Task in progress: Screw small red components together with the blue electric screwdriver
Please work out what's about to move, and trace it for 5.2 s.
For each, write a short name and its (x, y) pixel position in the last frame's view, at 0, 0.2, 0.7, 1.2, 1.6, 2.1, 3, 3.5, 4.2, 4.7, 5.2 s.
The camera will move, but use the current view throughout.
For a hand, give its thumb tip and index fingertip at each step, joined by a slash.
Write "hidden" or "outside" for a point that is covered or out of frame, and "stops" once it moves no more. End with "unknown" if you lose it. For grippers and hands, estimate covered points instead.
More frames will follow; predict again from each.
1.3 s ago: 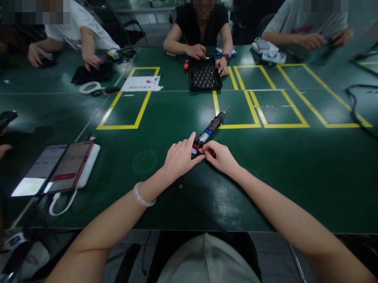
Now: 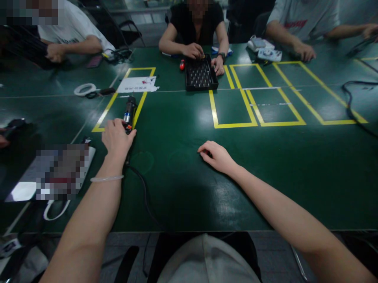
black and blue electric screwdriver: (128, 117) (129, 118) (126, 118) (129, 116) (129, 118) (129, 118) (129, 118) (129, 118) (129, 118) (131, 118) (135, 124)
small red component: (129, 127) (129, 129) (148, 136) (171, 145) (193, 153) stops
left hand: (135, 130)/(123, 123) (134, 128)/(125, 126) (129, 123)/(123, 122) (133, 122)/(133, 119) (193, 149)/(198, 151) (198, 156)/(200, 148) (195, 155)/(193, 153) (194, 154)/(194, 152) (146, 129)/(141, 123) (138, 135)/(121, 133) (141, 139)/(132, 140)
right hand: (202, 154)/(199, 154) (202, 154)/(199, 155) (202, 154)/(199, 155) (202, 154)/(198, 155) (194, 156)/(194, 157) (196, 153)/(197, 154) (196, 159)/(195, 150) (196, 157)/(197, 150) stops

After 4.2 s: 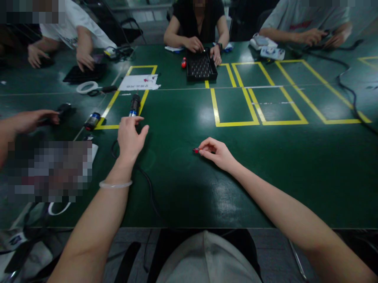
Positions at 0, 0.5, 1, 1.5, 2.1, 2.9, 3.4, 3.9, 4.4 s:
black and blue electric screwdriver: (133, 113) (133, 115) (138, 121) (176, 135) (190, 142) stops
small red component: (197, 151) (197, 151) (197, 150) (195, 153) (195, 155) (196, 154) (194, 154) (191, 156) (187, 156)
left hand: (148, 127)/(143, 120) (140, 132)/(124, 131) (143, 136)/(134, 137) (176, 155)/(168, 147) (186, 164)/(180, 153) (186, 163)/(180, 153) (186, 163)/(180, 153) (186, 163)/(181, 151) (189, 159)/(177, 141)
right hand: (199, 152)/(200, 151) (199, 153)/(201, 151) (199, 153)/(198, 149) (197, 157)/(196, 153) (198, 158)/(196, 155) (199, 158)/(197, 156) (197, 158)/(195, 157) (192, 159)/(191, 159) (194, 160)/(187, 159)

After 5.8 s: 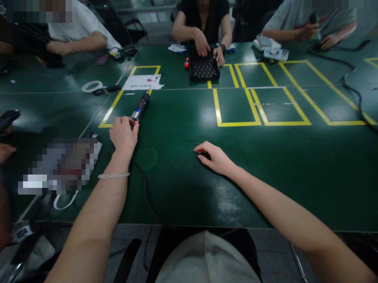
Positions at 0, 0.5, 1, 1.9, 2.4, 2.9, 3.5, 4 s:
black and blue electric screwdriver: (137, 113) (138, 113) (140, 113) (140, 113) (140, 113) (139, 114) (169, 125) (199, 137)
small red component: (135, 123) (132, 121) (190, 151) (194, 151) (196, 151) (196, 153) (195, 152) (198, 153)
left hand: (138, 124)/(133, 122) (137, 122)/(135, 121) (193, 147)/(194, 133) (194, 154)/(194, 151) (152, 127)/(145, 120) (142, 130)/(135, 127) (168, 144)/(162, 137) (191, 160)/(188, 151)

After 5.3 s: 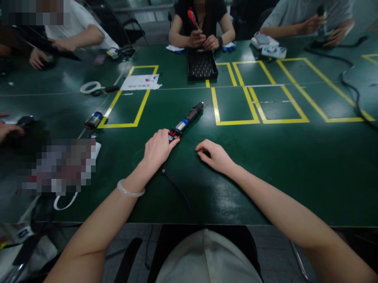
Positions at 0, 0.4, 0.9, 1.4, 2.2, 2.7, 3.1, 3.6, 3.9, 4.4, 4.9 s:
black and blue electric screwdriver: (182, 125) (148, 113) (141, 113) (139, 114) (139, 114) (139, 114) (139, 114) (139, 114) (140, 114) (149, 118) (188, 135)
small red component: (177, 138) (148, 124) (144, 125) (160, 129) (195, 152) (196, 149) (196, 150) (197, 149) (196, 150) stops
left hand: (177, 140)/(169, 135) (150, 125)/(140, 124) (147, 126)/(142, 123) (159, 124)/(161, 124) (197, 149)/(198, 146) (196, 152)/(196, 148) (196, 154)/(195, 148) (143, 129)/(132, 119) (142, 132)/(132, 127) (152, 135)/(143, 129) (183, 156)/(178, 148)

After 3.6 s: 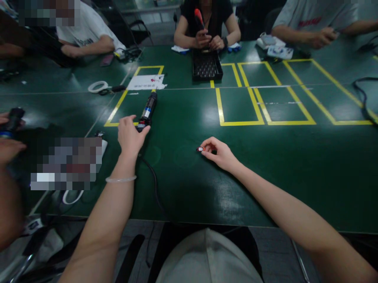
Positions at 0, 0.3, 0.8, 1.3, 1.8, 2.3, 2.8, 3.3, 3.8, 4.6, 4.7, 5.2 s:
black and blue electric screwdriver: (146, 112) (146, 113) (155, 117) (193, 134) (200, 138) (199, 138) (186, 128) (151, 112) (146, 112) stops
small red component: (201, 149) (200, 149) (200, 150) (201, 152) (200, 153) (199, 154) (184, 141) (152, 122) (150, 122) (186, 138) (195, 148) (197, 155)
left hand: (148, 128)/(138, 118) (147, 130)/(138, 126) (156, 134)/(148, 128) (186, 155)/(182, 147) (192, 161)/(189, 153) (197, 158)/(189, 151) (184, 143)/(175, 139) (154, 124)/(144, 124) (152, 125)/(148, 121) (185, 137)/(190, 132) (195, 148)/(199, 135) (199, 152)/(203, 140)
right hand: (202, 153)/(201, 149) (201, 153)/(201, 149) (202, 154)/(201, 150) (201, 156)/(201, 153) (200, 156)/(202, 155) (203, 157)/(199, 156) (204, 155)/(199, 153) (202, 155)/(199, 155) (202, 156)/(200, 156) (201, 154)/(198, 150) (200, 155)/(198, 148) (197, 161)/(199, 155)

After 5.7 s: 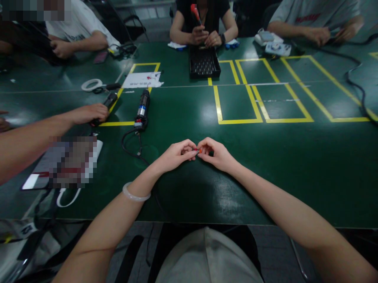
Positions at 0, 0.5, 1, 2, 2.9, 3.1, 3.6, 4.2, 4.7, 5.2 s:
black and blue electric screwdriver: (142, 111) (142, 111) (142, 111) (144, 112) (151, 120) (162, 128) (195, 140) (197, 139) (196, 137) (165, 113)
small red component: (198, 151) (197, 150) (197, 149) (196, 151) (195, 151) (194, 153) (195, 154) (193, 152) (191, 150) (164, 124)
left hand: (198, 152)/(197, 151) (198, 155)/(197, 149) (197, 153)/(196, 149) (148, 129)/(136, 122) (152, 137)/(142, 129) (162, 147)/(152, 137) (187, 159)/(185, 147) (188, 159)/(185, 151) (190, 153)/(181, 148) (165, 127)/(154, 123)

